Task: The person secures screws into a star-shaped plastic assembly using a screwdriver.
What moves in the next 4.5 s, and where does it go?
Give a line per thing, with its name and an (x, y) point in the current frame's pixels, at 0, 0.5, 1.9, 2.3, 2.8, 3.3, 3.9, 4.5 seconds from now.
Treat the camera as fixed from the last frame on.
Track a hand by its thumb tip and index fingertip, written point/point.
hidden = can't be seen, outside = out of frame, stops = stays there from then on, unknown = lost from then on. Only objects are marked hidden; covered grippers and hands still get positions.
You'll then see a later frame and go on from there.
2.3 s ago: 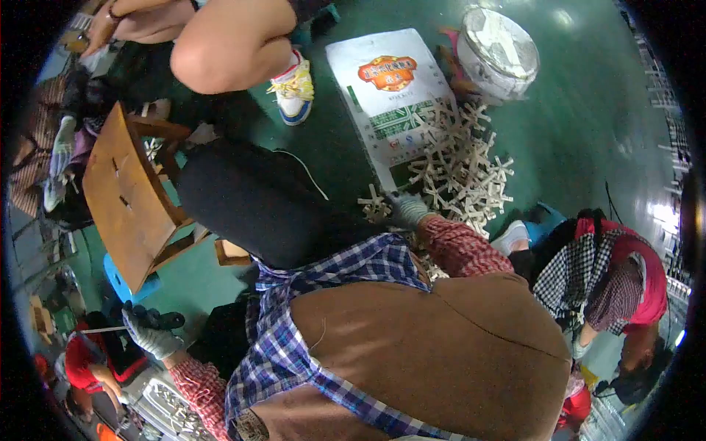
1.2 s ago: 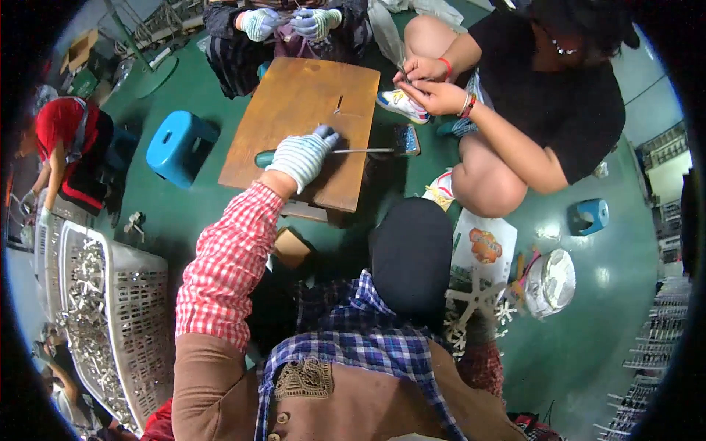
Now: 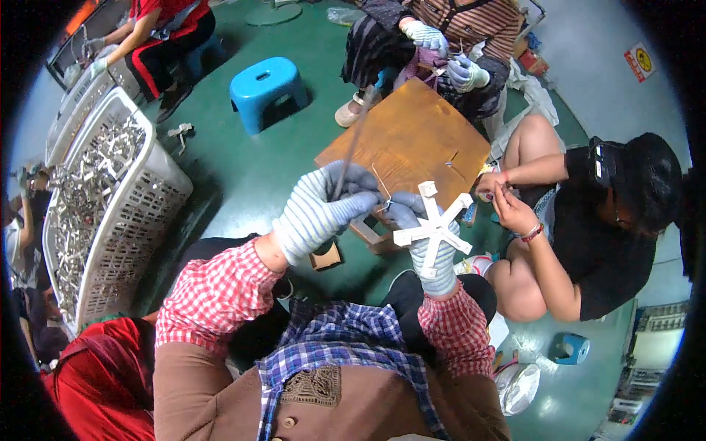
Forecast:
green-handled screwdriver: (340, 182) (327, 190) (328, 204) (326, 206) (327, 204) (331, 212) (334, 218) (333, 225)
white five-armed plastic star: (435, 228) (422, 232) (399, 263) (396, 263) (395, 262) (394, 269) (387, 270) (401, 278)
bent metal strip with screw: (381, 192) (365, 238) (354, 247) (354, 248) (354, 249) (355, 252) (357, 249) (349, 271)
left hand: (372, 201)/(368, 188) (369, 221)/(369, 208) (360, 228)/(357, 226) (358, 227)/(356, 224) (359, 228)/(356, 226) (359, 229)/(359, 231) (362, 228)/(363, 237) (357, 257)/(350, 252)
right hand: (392, 213)/(393, 199) (377, 223)/(375, 217) (379, 248)/(381, 229) (374, 253)/(376, 229) (373, 252)/(375, 228) (374, 263)/(379, 231) (377, 257)/(384, 229) (382, 271)/(385, 252)

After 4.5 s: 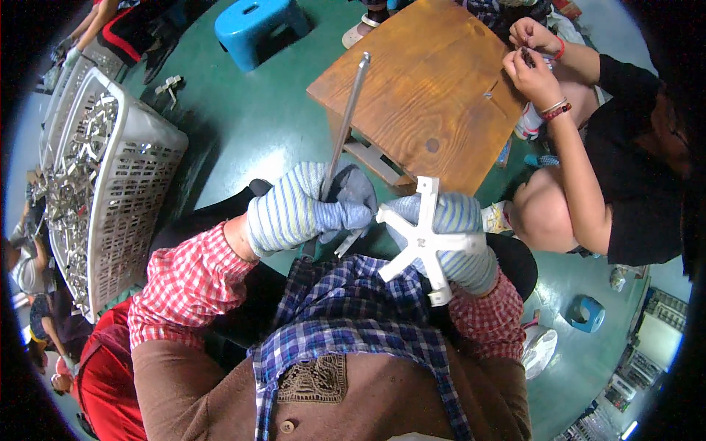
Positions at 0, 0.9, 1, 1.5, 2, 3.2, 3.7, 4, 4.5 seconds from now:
green-handled screwdriver: (330, 176) (320, 146) (298, 138) (319, 236) (323, 248) (319, 211) (318, 203) (317, 208) (297, 191)
white five-armed plastic star: (422, 241) (427, 208) (434, 205) (447, 212) (456, 210) (451, 216) (439, 218) (439, 228) (428, 216)
bent metal strip with screw: (355, 235) (365, 191) (394, 173) (421, 170) (424, 170) (409, 184) (402, 183) (399, 194) (392, 192)
left hand: (363, 220)/(355, 211) (347, 157)/(361, 164) (311, 114)/(338, 141) (329, 233)/(356, 227) (335, 252)/(361, 240) (317, 222)/(342, 202) (311, 207)/(331, 195) (318, 219)/(333, 198) (309, 204)/(334, 175)
right hand: (399, 231)/(402, 207) (395, 212)/(387, 210) (400, 203)/(390, 202) (418, 187)/(424, 153) (434, 175)/(437, 159) (444, 193)/(436, 160) (428, 202)/(427, 172) (437, 203)/(435, 190) (422, 211)/(420, 200)

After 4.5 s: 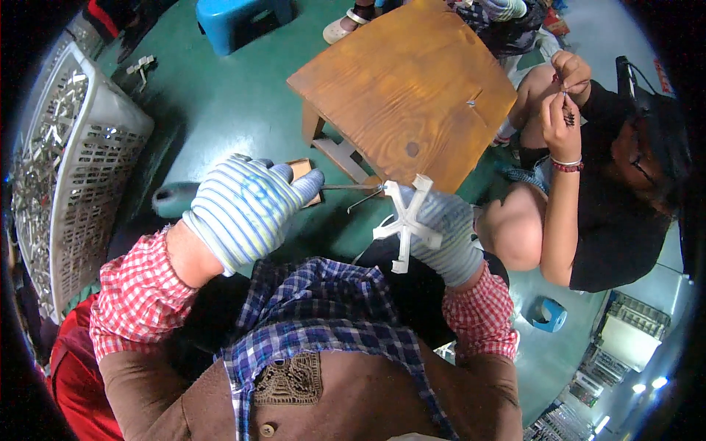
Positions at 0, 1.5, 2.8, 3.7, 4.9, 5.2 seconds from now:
green-handled screwdriver: (270, 191) (251, 152) (341, 121) (330, 151) (310, 154) (307, 158)
white five-armed plastic star: (405, 223) (435, 221) (461, 196) (428, 191) (479, 195) (448, 223)
bent metal strip with screw: (368, 196) (386, 184) (456, 124) (405, 121) (504, 142) (441, 153)
bent metal strip with screw: (473, 101) (473, 101) (402, 145) (402, 176) (387, 178) (384, 181)
left hand: (283, 205)/(311, 176) (280, 167)/(291, 141) (393, 135)/(384, 130) (382, 174)/(390, 151) (367, 161)/(368, 172) (363, 175)/(357, 166)
right hand: (399, 218)/(397, 206) (415, 222)/(412, 209) (422, 200)/(422, 154) (394, 196)/(391, 175) (484, 177)/(458, 138) (439, 200)/(411, 161)

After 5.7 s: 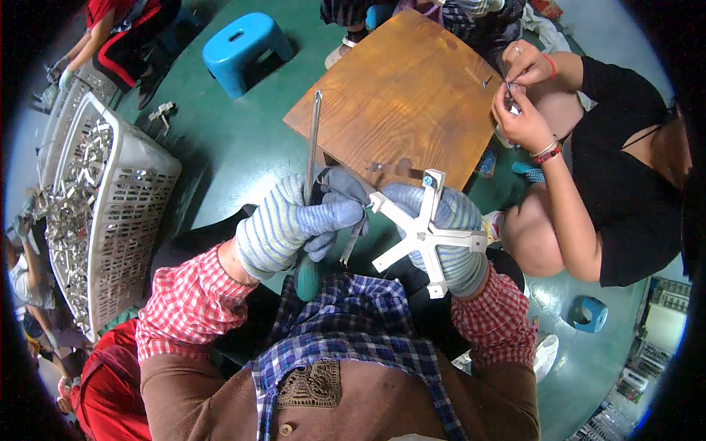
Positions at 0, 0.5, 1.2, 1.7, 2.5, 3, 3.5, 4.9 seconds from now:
green-handled screwdriver: (308, 196) (311, 201) (316, 220) (306, 212) (310, 240) (313, 247) (302, 205) (300, 207)
white five-armed plastic star: (422, 236) (418, 247) (412, 251) (406, 236) (399, 230) (394, 230) (399, 252) (401, 244)
bent metal strip with screw: (403, 173) (394, 185) (366, 205) (372, 186) (366, 187) (360, 183) (373, 194) (371, 187)
bent metal strip with screw: (356, 229) (355, 236) (340, 268) (336, 255) (353, 230) (348, 237) (341, 224) (337, 243)
left hand: (357, 208)/(358, 209) (355, 218)/(349, 219) (352, 253)/(347, 242) (348, 246)/(341, 239) (334, 241)/(344, 223) (330, 244)/(341, 235) (346, 233)/(343, 220) (342, 243)/(338, 232)
right hand: (402, 225)/(394, 195) (392, 244)/(400, 223) (394, 262)/(389, 235) (390, 253)/(377, 228) (393, 236)/(379, 226) (385, 248)/(372, 228) (385, 245)/(379, 220) (380, 243)/(361, 226)

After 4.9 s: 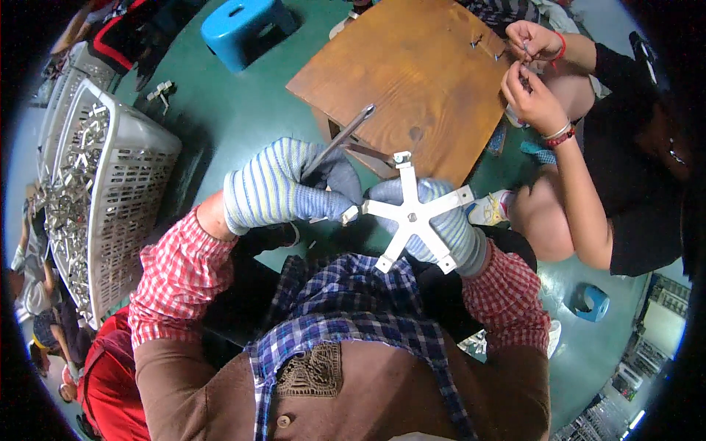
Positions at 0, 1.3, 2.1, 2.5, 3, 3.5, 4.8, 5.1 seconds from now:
green-handled screwdriver: (303, 176) (317, 247) (319, 248) (316, 249) (306, 211) (294, 198) (272, 204) (266, 190)
white five-armed plastic star: (413, 217) (460, 192) (460, 194) (459, 196) (457, 200) (442, 211) (425, 218) (423, 209)
bent metal strip with screw: (381, 155) (504, 211) (500, 222) (494, 228) (450, 215) (445, 199) (400, 172) (407, 165)
bent metal strip with screw: (344, 215) (421, 148) (421, 158) (425, 171) (413, 182) (396, 182) (376, 211) (377, 196)
left hand: (349, 214)/(345, 204) (317, 261)/(342, 220) (321, 261)/(347, 226) (313, 262)/(340, 221) (302, 222)/(327, 195) (298, 205)/(319, 194) (298, 210)/(318, 189) (298, 199)/(314, 177)
right hand: (391, 216)/(370, 197) (428, 165)/(439, 131) (426, 171)/(434, 134) (431, 176)/(434, 138) (442, 175)/(433, 136) (431, 193)/(426, 165) (411, 220)/(406, 208) (411, 207)/(404, 197)

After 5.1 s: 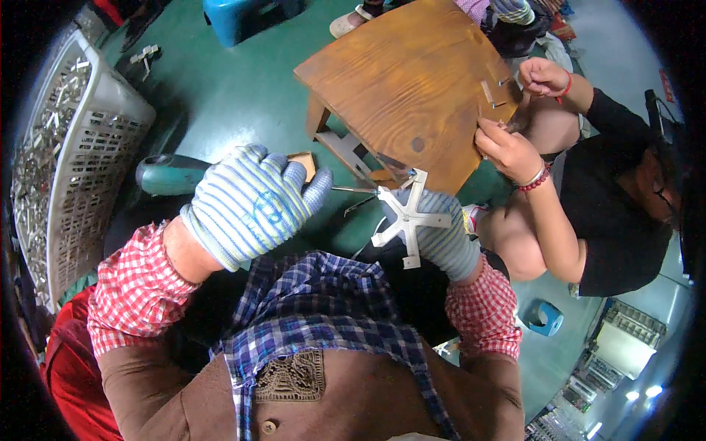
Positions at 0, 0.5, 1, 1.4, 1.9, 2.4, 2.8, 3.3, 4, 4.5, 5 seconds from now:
green-handled screwdriver: (259, 182) (300, 222) (299, 250) (297, 254) (296, 251) (300, 251) (293, 247) (268, 213) (290, 211) (261, 202) (269, 116)
white five-armed plastic star: (407, 219) (430, 212) (431, 214) (426, 216) (428, 215) (432, 224) (416, 241) (408, 241) (413, 246) (403, 244) (419, 243)
bent metal strip with screw: (397, 174) (467, 222) (463, 230) (453, 238) (457, 239) (438, 257) (408, 241) (401, 222) (410, 272) (404, 229) (442, 202)
bent metal strip with screw: (363, 201) (407, 187) (410, 191) (404, 196) (406, 194) (401, 192) (382, 209) (367, 209) (379, 216) (369, 209) (380, 207)
left hand: (292, 196)/(313, 175) (317, 218)/(337, 205) (328, 227)/(358, 229) (328, 232)/(358, 232) (326, 227)/(352, 230) (326, 237)/(352, 235) (308, 259)/(340, 232) (287, 224)/(325, 197) (317, 214)/(338, 204) (300, 212)/(328, 187) (318, 133)/(323, 110)
right hand: (396, 215)/(389, 205) (406, 193)/(410, 167) (412, 188)/(413, 152) (408, 190)/(408, 155) (406, 191)/(410, 155) (419, 191)/(422, 152) (420, 218)/(406, 181) (399, 227)/(396, 201) (406, 228)/(409, 200) (401, 241)/(398, 217) (407, 232)/(401, 211)

